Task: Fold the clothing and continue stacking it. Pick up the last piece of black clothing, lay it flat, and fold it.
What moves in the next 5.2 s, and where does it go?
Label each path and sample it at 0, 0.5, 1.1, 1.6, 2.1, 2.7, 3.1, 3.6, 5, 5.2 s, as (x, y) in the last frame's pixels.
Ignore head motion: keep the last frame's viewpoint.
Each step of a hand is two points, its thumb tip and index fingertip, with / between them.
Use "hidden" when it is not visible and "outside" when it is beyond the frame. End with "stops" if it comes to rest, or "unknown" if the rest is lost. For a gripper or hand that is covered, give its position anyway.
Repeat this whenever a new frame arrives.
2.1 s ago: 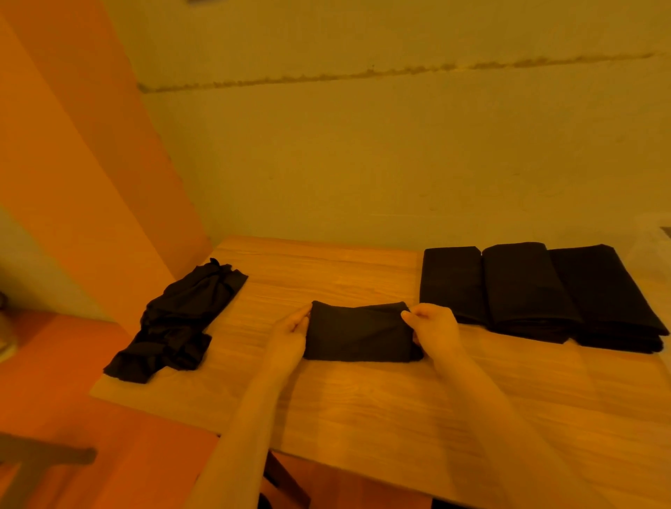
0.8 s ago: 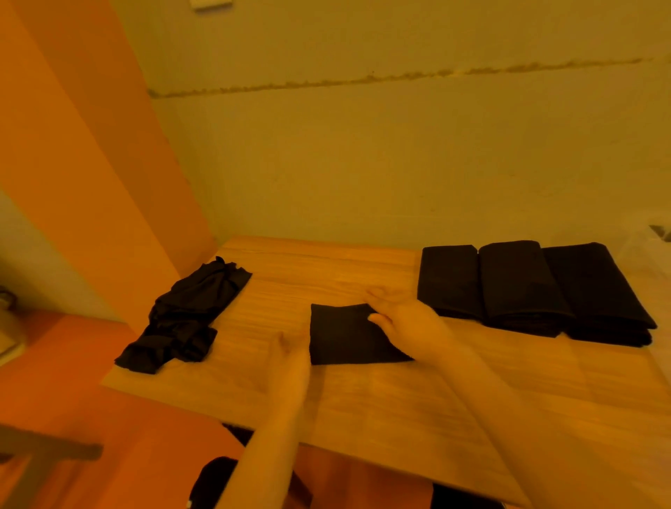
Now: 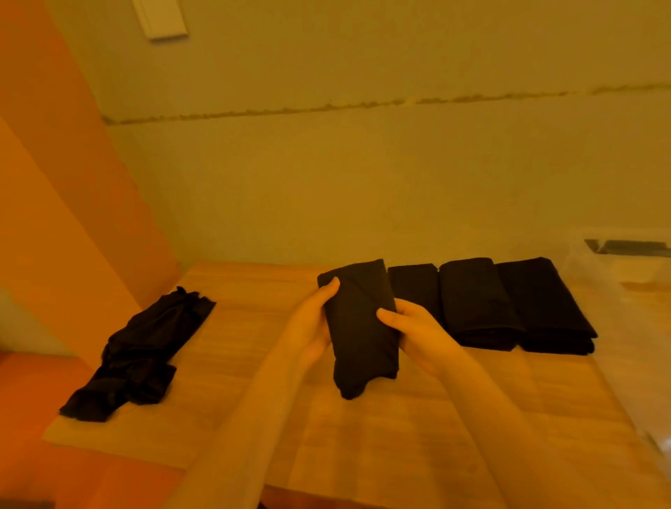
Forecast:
folded black garment: (360, 325) (508, 279) (530, 284) (540, 287) stops
folded black garment: (416, 290) (416, 290) (416, 290) (416, 290) (416, 290) (416, 290) (416, 290) (407, 304) (473, 294) (476, 295)
left hand: (343, 281)/(353, 280) (496, 239)/(499, 238) (537, 304)/(519, 271) (529, 322)/(529, 320) (531, 289)/(528, 261) (498, 307)/(485, 276) (457, 299)/(450, 274) (386, 303)/(379, 293) (458, 268)/(437, 250) (460, 283)/(444, 260)
right hand: (371, 312)/(364, 300) (538, 290)/(557, 276) (535, 352)/(565, 311) (547, 320)/(548, 298) (539, 288)/(552, 280) (517, 264)/(530, 242) (507, 271)/(527, 250) (402, 340)/(404, 308) (480, 289)/(491, 262) (469, 302)/(475, 279)

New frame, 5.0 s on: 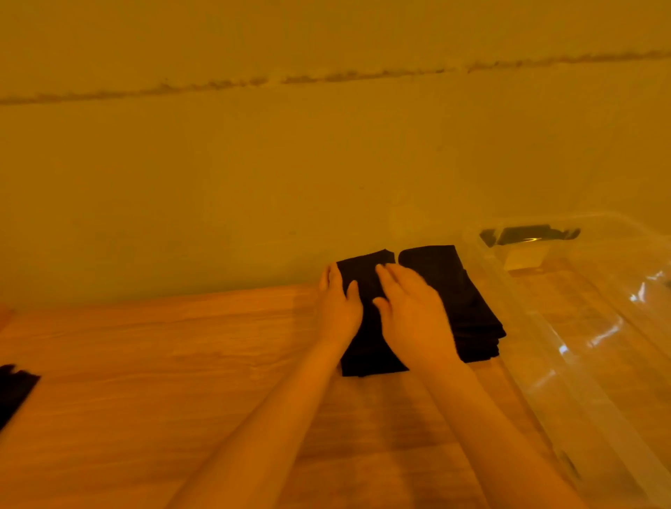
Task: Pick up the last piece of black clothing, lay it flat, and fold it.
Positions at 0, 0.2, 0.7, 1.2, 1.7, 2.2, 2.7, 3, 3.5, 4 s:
black sleeveless top: (15, 392) (15, 392) (15, 392) (15, 392) (15, 392) outside outside outside outside outside
left hand: (353, 279)/(331, 259) (358, 297)/(339, 271) (401, 295)/(385, 260) (388, 313)/(377, 280) (248, 363)/(239, 320) outside (163, 507)/(175, 441) (135, 431)/(121, 381) (14, 239)/(34, 260) outside
right hand: (376, 305)/(385, 271) (367, 321)/(373, 289) (412, 292)/(429, 260) (413, 293)/(419, 262) (282, 319)/(288, 298) (79, 439)/(95, 390) (152, 442)/(150, 392) (204, 395)/(196, 399) (141, 269)/(139, 274) (219, 188)/(212, 191)

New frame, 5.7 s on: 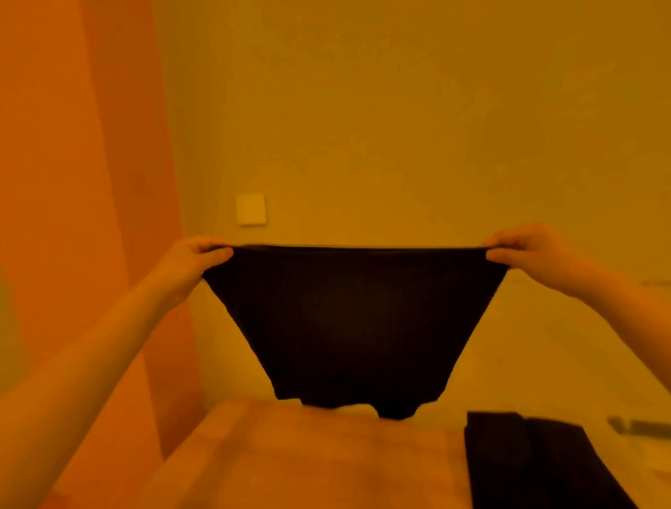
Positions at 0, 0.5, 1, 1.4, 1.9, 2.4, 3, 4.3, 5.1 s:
black sleeveless top: (356, 323) outside outside outside outside outside outside outside outside
right hand: (487, 255)/(474, 257) outside outside outside outside/(404, 488) outside outside outside outside

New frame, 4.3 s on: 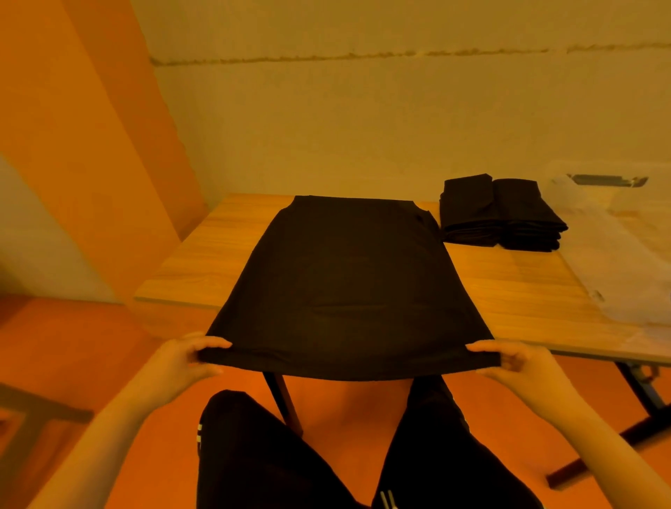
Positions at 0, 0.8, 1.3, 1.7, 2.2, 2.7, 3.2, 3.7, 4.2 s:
black sleeveless top: (351, 289) (345, 245) (345, 235) (338, 254) (331, 256) (338, 256) (346, 279) (340, 257) (342, 258)
left hand: (223, 370)/(235, 345) (184, 247)/(198, 257) (205, 218)/(219, 221) (193, 272)/(205, 277) (173, 213)/(188, 217) (126, 214)/(145, 218) (152, 199)/(170, 202) (228, 175)/(235, 176) (316, 223)/(312, 205)
right hand: (478, 376)/(467, 344) (487, 254)/(478, 256) (467, 237)/(454, 214) (486, 248)/(490, 269) (467, 207)/(458, 211) (567, 228)/(528, 221) (560, 206)/(511, 201) (431, 169)/(426, 175) (366, 214)/(370, 196)

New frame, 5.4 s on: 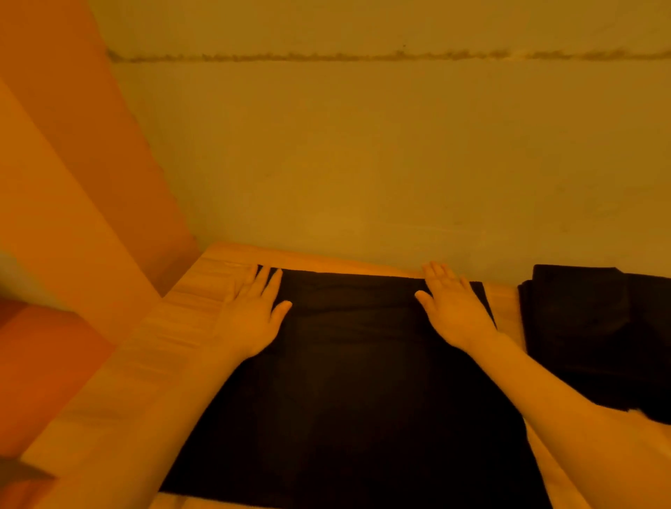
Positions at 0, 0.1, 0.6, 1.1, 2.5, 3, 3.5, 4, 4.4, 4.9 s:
black sleeveless top: (362, 383) (362, 383) (362, 383) (362, 383) (351, 334) (311, 416) (331, 422) (348, 376) (359, 367) (359, 367)
left hand: (293, 296)/(276, 266) (310, 345)/(296, 295) outside/(254, 404) outside/(209, 472) outside outside outside/(4, 162) (281, 282)/(274, 264) (291, 293)/(280, 268) (266, 431)/(271, 357)
right hand: (416, 290)/(424, 261) (403, 332)/(400, 294) (455, 494)/(451, 411) outside outside outside (658, 197)/(639, 193) (425, 274)/(427, 250) (410, 295)/(421, 269) (473, 434)/(444, 352)

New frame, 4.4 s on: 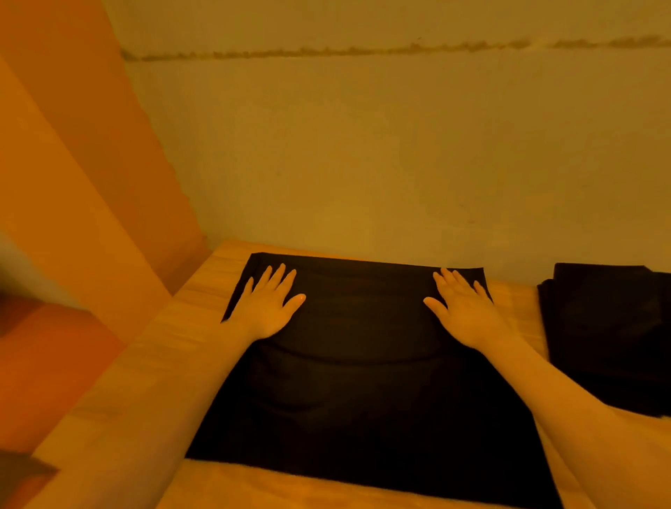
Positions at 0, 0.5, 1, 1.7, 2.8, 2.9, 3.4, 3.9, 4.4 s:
black sleeveless top: (367, 367) (367, 367) (367, 367) (367, 367) (381, 424) (380, 421) (380, 366) (382, 382) (382, 382)
left hand: (302, 292)/(291, 267) (278, 434)/(283, 357) outside/(326, 442) outside/(230, 471) (169, 470)/(174, 484) (182, 446)/(192, 450) (244, 295)/(245, 293) (322, 335)/(312, 300) (314, 395)/(297, 335)
right hand: (424, 295)/(435, 269) (498, 441)/(462, 354) outside/(406, 461) outside outside outside (521, 319)/(528, 333) (439, 364)/(441, 319) (510, 467)/(468, 367)

